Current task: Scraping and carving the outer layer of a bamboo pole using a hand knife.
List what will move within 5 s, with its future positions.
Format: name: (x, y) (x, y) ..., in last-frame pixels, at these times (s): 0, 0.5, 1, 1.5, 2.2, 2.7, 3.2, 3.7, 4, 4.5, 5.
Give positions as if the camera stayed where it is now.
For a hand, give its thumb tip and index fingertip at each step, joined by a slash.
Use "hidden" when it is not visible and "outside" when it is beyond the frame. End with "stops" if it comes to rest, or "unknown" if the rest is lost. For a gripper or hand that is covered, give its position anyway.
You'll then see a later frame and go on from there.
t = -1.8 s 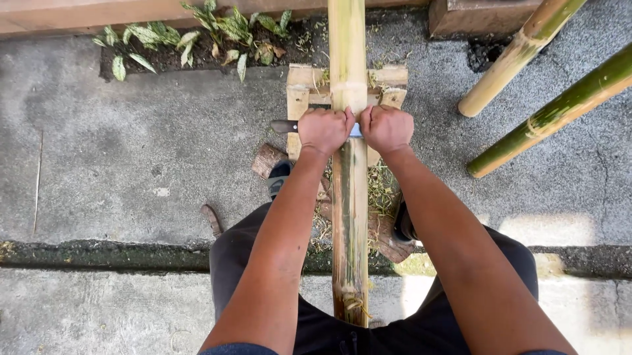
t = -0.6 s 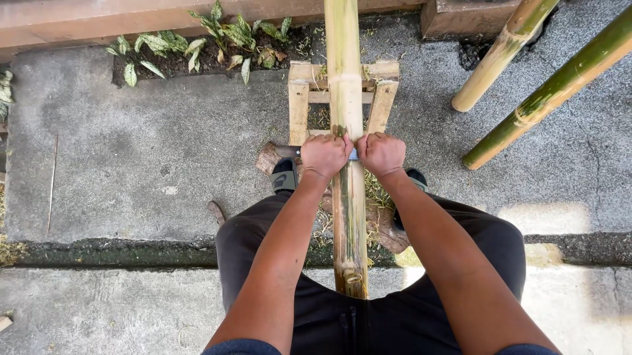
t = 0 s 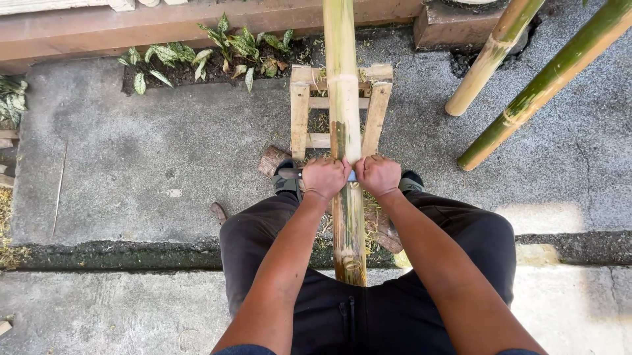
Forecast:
knife with dark wooden handle: (351, 177) (353, 235) (351, 150) (351, 124) (352, 118) (353, 136) (352, 153) (353, 139) (351, 108) (354, 156) (356, 203)
left hand: (345, 159)/(335, 173) (348, 219)/(338, 234) (349, 131)/(334, 154) (348, 103)/(336, 123) (349, 96)/(338, 115) (351, 116)/(340, 133) (348, 133)/(337, 152) (349, 120)/(336, 140) (346, 88)/(335, 108) (350, 136)/(340, 154) (352, 184)/(342, 199)
right hand: (361, 156)/(366, 168) (360, 218)/(368, 228) (362, 130)/(368, 143) (362, 103)/(366, 117) (364, 93)/(368, 107) (365, 119)/(369, 132) (363, 135)/(368, 148) (364, 119)/(369, 135) (362, 89)/(366, 105) (366, 138)/(370, 150) (366, 184)/(373, 195)

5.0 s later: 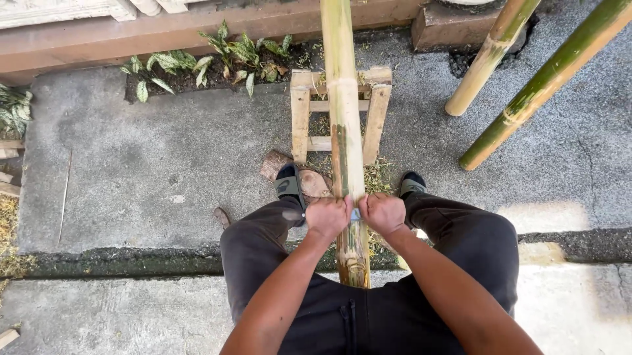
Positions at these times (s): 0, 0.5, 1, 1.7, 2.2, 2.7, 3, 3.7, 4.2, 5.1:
knife with dark wooden handle: (354, 214) (357, 205) (354, 204) (354, 190) (354, 204) (356, 199) (354, 184) (353, 222) (352, 218) (352, 204)
left hand: (348, 195)/(339, 210) (352, 186)/(341, 199) (350, 183)/(340, 197) (349, 172)/(339, 187) (350, 185)/(339, 198) (352, 180)/(338, 198) (352, 169)/(341, 182) (348, 202)/(339, 216) (348, 201)/(339, 214) (349, 188)/(339, 201)
right hand: (363, 196)/(370, 206) (367, 185)/(372, 196) (365, 183)/(370, 194) (365, 171)/(370, 182) (364, 183)/(371, 194) (368, 181)/(371, 190) (367, 168)/(371, 179) (363, 203)/(368, 213) (364, 200)/(369, 210) (364, 186)/(369, 197)

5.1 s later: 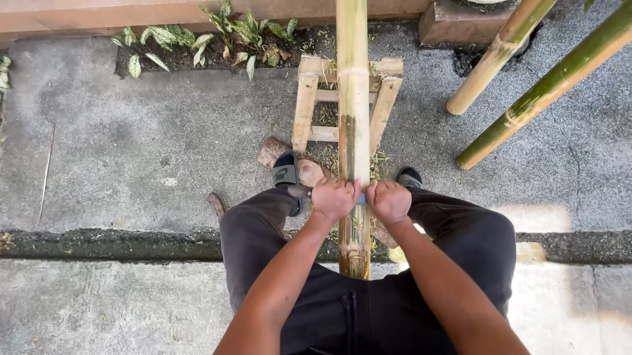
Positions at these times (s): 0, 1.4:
knife with dark wooden handle: (360, 198) (362, 231)
left hand: (359, 182)/(347, 194) (359, 214)/(348, 228)
right hand: (374, 181)/(378, 192) (373, 214)/(377, 223)

